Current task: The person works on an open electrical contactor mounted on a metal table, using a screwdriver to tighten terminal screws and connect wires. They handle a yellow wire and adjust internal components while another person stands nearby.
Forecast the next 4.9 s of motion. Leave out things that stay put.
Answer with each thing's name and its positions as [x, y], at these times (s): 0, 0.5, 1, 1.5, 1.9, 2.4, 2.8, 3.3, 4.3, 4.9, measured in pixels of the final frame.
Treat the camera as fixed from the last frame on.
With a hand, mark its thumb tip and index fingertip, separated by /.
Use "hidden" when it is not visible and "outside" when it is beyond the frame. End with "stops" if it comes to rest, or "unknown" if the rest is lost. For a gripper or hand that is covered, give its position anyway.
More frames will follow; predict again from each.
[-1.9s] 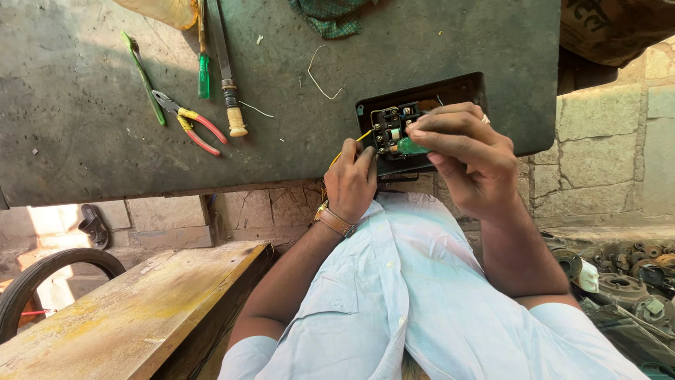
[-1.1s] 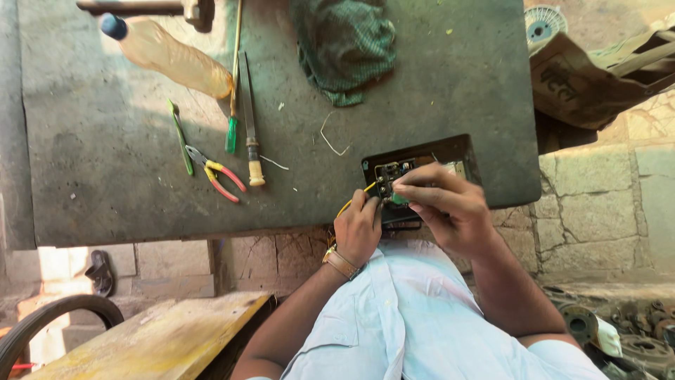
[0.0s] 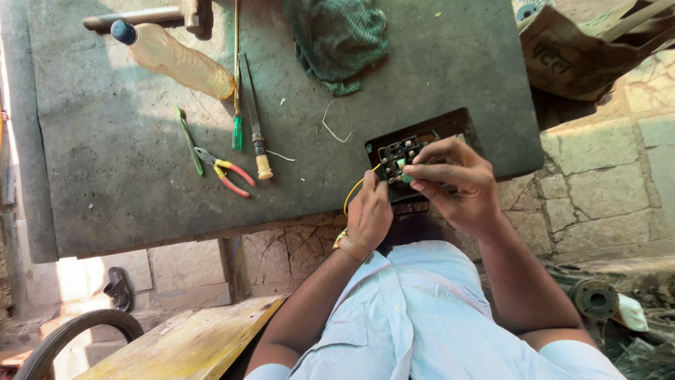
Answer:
green-handled screwdriver: [406, 177] [424, 166] [423, 164] [422, 168] [421, 167] [423, 166] [428, 166] [426, 170] [423, 176] [407, 165]
left hand: [382, 193]/[382, 193] [392, 189]/[390, 183] [394, 185]/[390, 180] [397, 187]/[393, 180] [396, 194]/[393, 180] [394, 188]/[391, 181] [391, 191]/[389, 184] [389, 186]/[388, 183] [393, 192]/[394, 172] [399, 199]/[397, 190]
right hand: [410, 183]/[409, 169] [431, 171]/[424, 152] [430, 165]/[425, 156] [422, 180]/[420, 162] [426, 173]/[426, 161] [430, 174]/[430, 162] [437, 174]/[439, 162] [430, 183]/[430, 171] [425, 192]/[427, 180] [404, 167]/[402, 154]

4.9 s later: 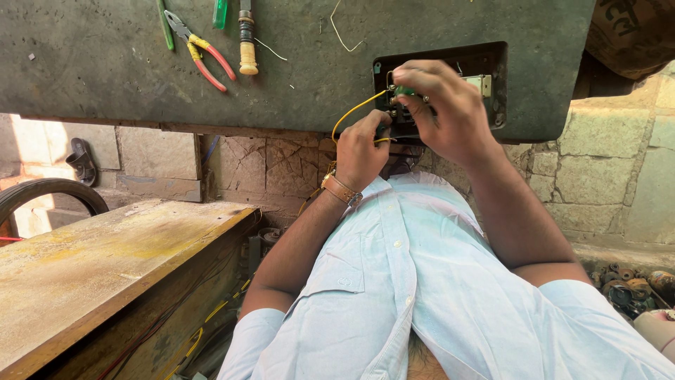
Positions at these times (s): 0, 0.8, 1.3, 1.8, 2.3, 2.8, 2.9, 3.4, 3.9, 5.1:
green-handled screwdriver: [405, 92] [420, 94] [423, 98] [412, 94] [397, 94] stops
yellow wire: [334, 132] [373, 97] [336, 130] [336, 131] [368, 103] [338, 129] [337, 131] stops
left hand: [386, 133]/[387, 122] [381, 120]/[379, 106] [383, 125]/[382, 110] [384, 123]/[383, 114] [375, 132]/[381, 119] [380, 124]/[378, 122] [380, 122]/[378, 122] [387, 122]/[383, 117] [384, 128]/[383, 121] [378, 121]/[378, 120]
right hand: [401, 94]/[402, 76] [415, 98]/[426, 81] [418, 102]/[428, 85] [404, 95]/[412, 79] [389, 98]/[385, 81] stops

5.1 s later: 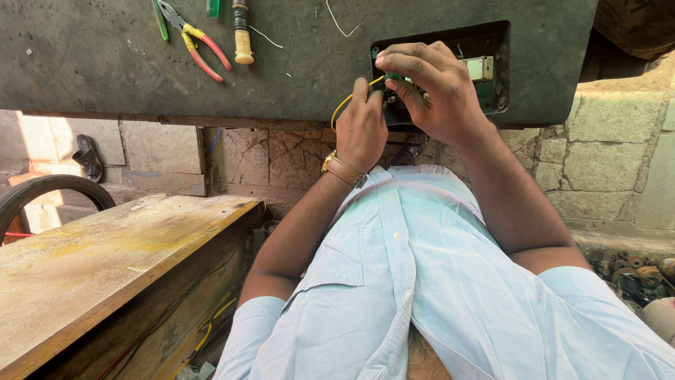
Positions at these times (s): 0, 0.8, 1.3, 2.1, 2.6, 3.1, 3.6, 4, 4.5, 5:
green-handled screwdriver: [392, 76] [392, 75] [392, 73] [424, 76] [429, 80] [411, 90] [420, 72] [412, 82] [405, 80] [413, 87]
yellow wire: [333, 120] [332, 123] [333, 123] [336, 121] [335, 125] [336, 122] [336, 111] [338, 105] [337, 104] [344, 97]
left hand: [377, 106]/[377, 105] [378, 112]/[379, 104] [383, 106]/[382, 98] [392, 112]/[387, 98] [390, 111]/[386, 97] [385, 110]/[387, 94] [386, 107]/[387, 89] [386, 99]/[386, 90] stops
right hand: [385, 80]/[380, 63] [383, 79]/[380, 62] [382, 79]/[379, 60] [420, 78]/[427, 56] [424, 86]/[434, 54] [410, 93]/[408, 69] [406, 88]/[398, 69] [406, 87]/[396, 61] [415, 81]/[390, 56] [398, 101]/[384, 76]

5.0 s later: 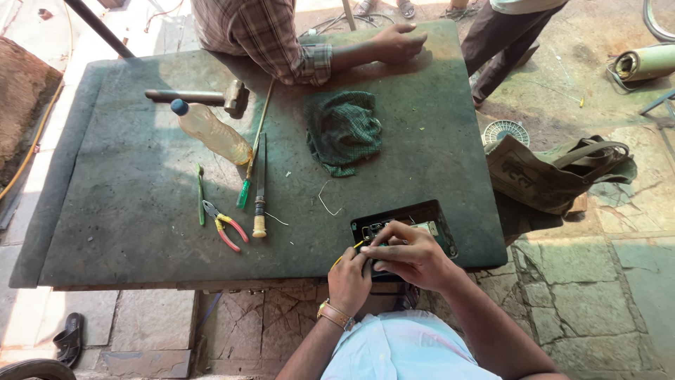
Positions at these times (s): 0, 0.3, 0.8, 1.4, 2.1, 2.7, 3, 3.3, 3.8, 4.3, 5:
green-handled screwdriver: [382, 253] [380, 252] [382, 255] [392, 258] [378, 261] [395, 251] [384, 252] [391, 247] [383, 250] [376, 252] [384, 249]
yellow wire: [335, 263] [329, 272] [324, 293] stops
left hand: [368, 263]/[367, 258] [370, 264]/[370, 258] [377, 261]/[373, 259] [375, 262]/[373, 256] [379, 263]/[375, 257] [378, 262]/[375, 256] [380, 264]/[378, 252] [388, 264]/[379, 253] [380, 262]/[375, 254] stops
right hand: [373, 263]/[361, 247] [383, 258]/[371, 248] [398, 249]/[379, 243] [393, 265]/[404, 258] [380, 251]/[377, 260] [385, 256]/[400, 258] [400, 222]/[406, 243] [400, 226]/[395, 235] [385, 240]/[403, 246] [391, 226]/[394, 249] [379, 249]/[395, 256]

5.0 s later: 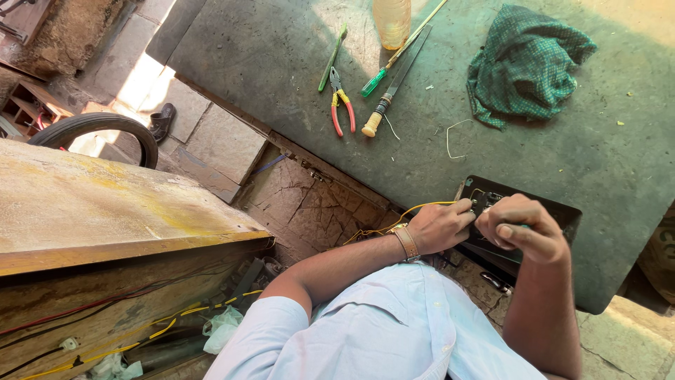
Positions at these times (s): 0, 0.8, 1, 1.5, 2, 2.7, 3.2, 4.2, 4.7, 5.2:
green-handled screwdriver: [506, 227] [485, 225] [486, 227] [489, 233] [499, 234] [516, 235] [542, 233] [601, 229] [568, 187] [559, 185]
contactor in black metal box: [515, 226] [515, 226] [515, 226] [515, 226] [515, 226] [515, 226] [515, 226] [525, 221] [510, 211] [500, 210]
yellow wire: [400, 217] [412, 213] [412, 216] [419, 212] [427, 199] [440, 203] [440, 200] [528, 174] stops
left hand: [469, 230]/[468, 221] [463, 232]/[466, 221] [460, 231]/[466, 220] [465, 232]/[462, 222] [461, 229]/[461, 222] [454, 229]/[459, 219] [453, 228]/[456, 223] [470, 202]/[481, 176] [473, 198]/[509, 193] [467, 196]/[503, 192]
right hand: [505, 225]/[510, 240] [521, 212]/[503, 233] [513, 215]/[499, 230] [494, 235]/[480, 235] [520, 206]/[501, 210] [498, 235]/[486, 232] [513, 215]/[498, 211] outside/[660, 238] [638, 194]/[609, 206] [632, 194]/[600, 195]

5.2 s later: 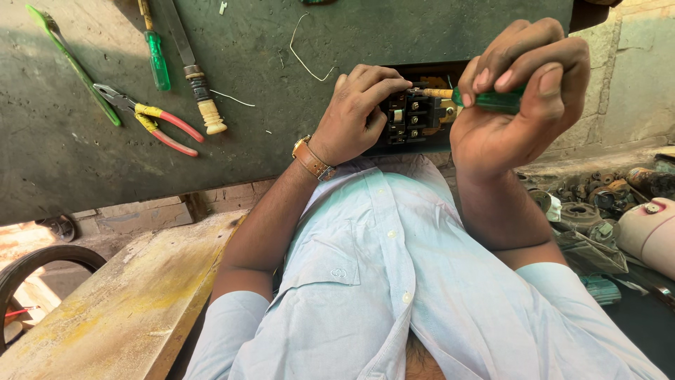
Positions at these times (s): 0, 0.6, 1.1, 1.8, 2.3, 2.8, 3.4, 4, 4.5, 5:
green-handled screwdriver: [464, 97] [439, 95] [453, 91] [464, 100] [496, 92] [467, 105] [511, 86] [491, 110] [464, 110] [494, 117]
contactor in black metal box: [416, 110] [415, 110] [418, 112] [434, 116] [435, 111] [430, 110] [435, 112] [429, 111] [425, 117] [419, 115]
left hand: [374, 114]/[406, 86] [375, 109]/[399, 82] [382, 97]/[400, 68] [396, 99]/[418, 76] [385, 100]/[408, 84] [383, 96]/[404, 83] [381, 101]/[402, 87] [382, 93]/[403, 83] [405, 84]/[406, 84] [404, 84]/[405, 80]
right hand: [558, 74]/[517, 76] [503, 67]/[477, 91] [460, 115]/[429, 64] [451, 116]/[461, 78] [476, 96]/[519, 70] [452, 119]/[485, 100] [521, 82]/[572, 67] [489, 116]/[537, 99] [452, 118]/[473, 95] [435, 113]/[444, 86]

